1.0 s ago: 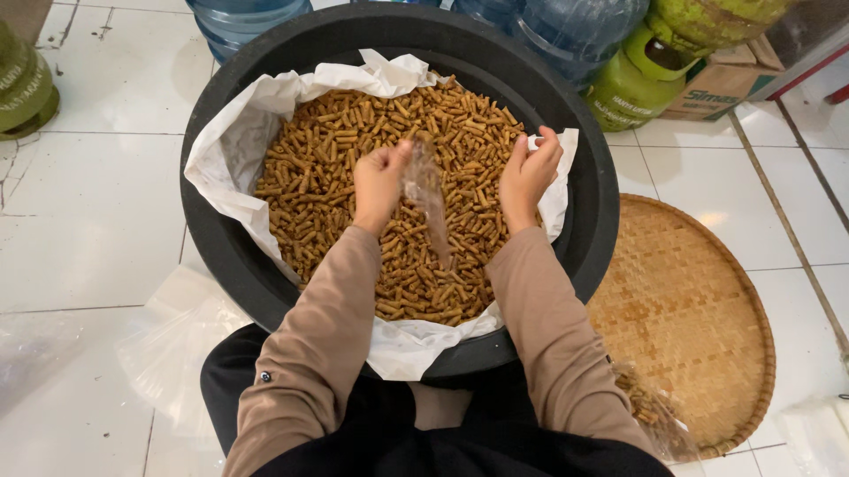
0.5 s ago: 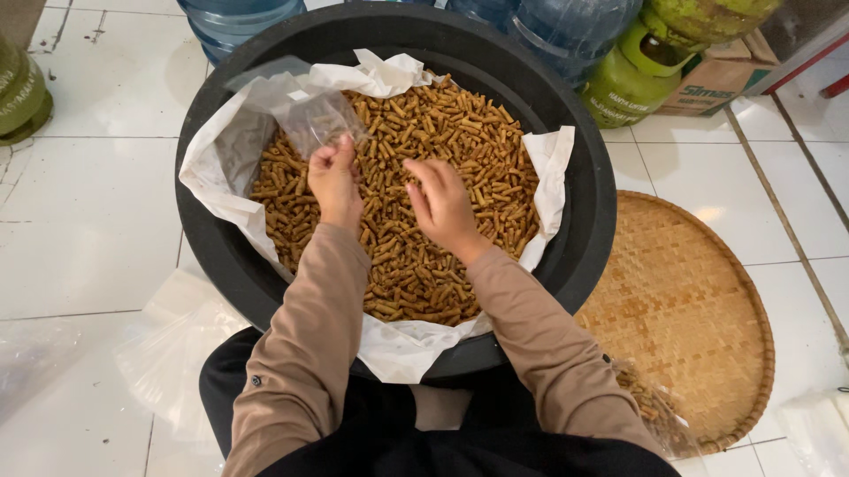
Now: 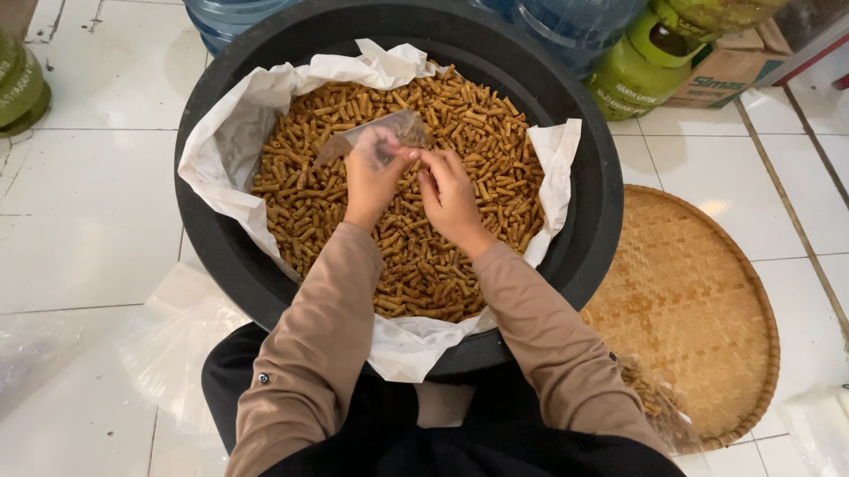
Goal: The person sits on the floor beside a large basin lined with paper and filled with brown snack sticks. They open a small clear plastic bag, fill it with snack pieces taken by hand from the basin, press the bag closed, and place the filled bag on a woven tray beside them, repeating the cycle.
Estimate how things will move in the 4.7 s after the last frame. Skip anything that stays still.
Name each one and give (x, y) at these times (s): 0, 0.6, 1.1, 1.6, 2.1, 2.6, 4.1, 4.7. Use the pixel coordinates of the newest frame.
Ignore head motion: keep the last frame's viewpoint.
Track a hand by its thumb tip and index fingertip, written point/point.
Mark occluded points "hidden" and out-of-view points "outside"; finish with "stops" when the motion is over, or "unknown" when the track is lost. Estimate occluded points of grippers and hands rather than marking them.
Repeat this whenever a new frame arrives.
small clear plastic bag: (374, 138) (411, 120) (441, 109) (454, 112) (389, 166) (371, 146) (380, 144) (380, 137)
handful of brown snack sticks: hidden hidden hidden hidden hidden (397, 273) (415, 116) (373, 158)
left hand: (413, 150)/(398, 141) (445, 182)/(460, 144) (465, 190)/(477, 158) (478, 207)/(491, 177) (379, 127)/(349, 108) (314, 130)/(344, 129) (321, 156)/(355, 143) (314, 158)/(346, 141)
right hand: (423, 173)/(417, 146) (456, 150)/(451, 121) (453, 150)/(474, 104) (477, 136)/(490, 97) (396, 193)/(385, 163) (388, 296)/(386, 257) (413, 83)/(423, 68) (447, 310)/(446, 269)

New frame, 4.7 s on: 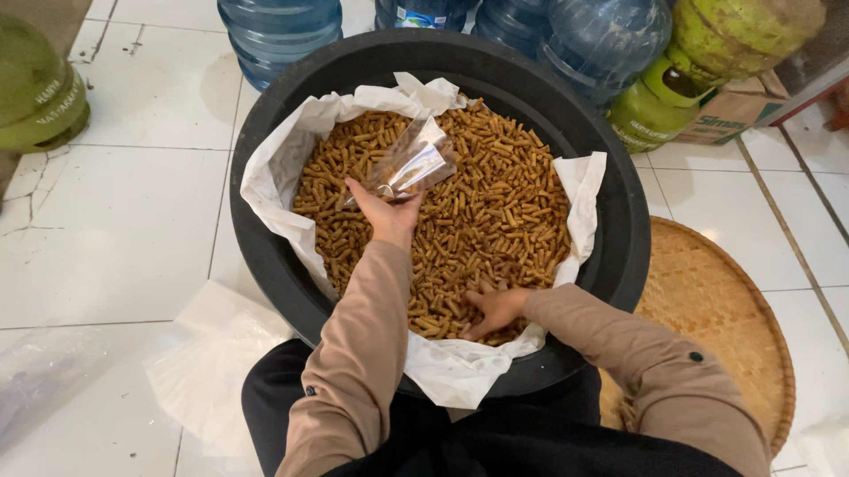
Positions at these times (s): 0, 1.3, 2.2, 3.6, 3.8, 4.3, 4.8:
small clear plastic bag: (409, 163) (419, 170) (415, 162) (416, 179) (422, 171) (446, 186) (444, 186)
handful of brown snack sticks: (478, 315) (473, 127) hidden hidden hidden hidden hidden
left hand: (346, 181)/(375, 165) (354, 187)/(385, 172) (351, 181)/(388, 157) (363, 166)/(382, 151) (378, 164)/(399, 149) (435, 176)/(443, 173) (434, 173)/(439, 170)
right hand: (470, 334)/(466, 292) (481, 107)/(486, 92) (431, 180)/(428, 171) (495, 186)/(492, 179) (475, 202)/(467, 187) (479, 208)/(470, 179) (494, 200)/(488, 191)

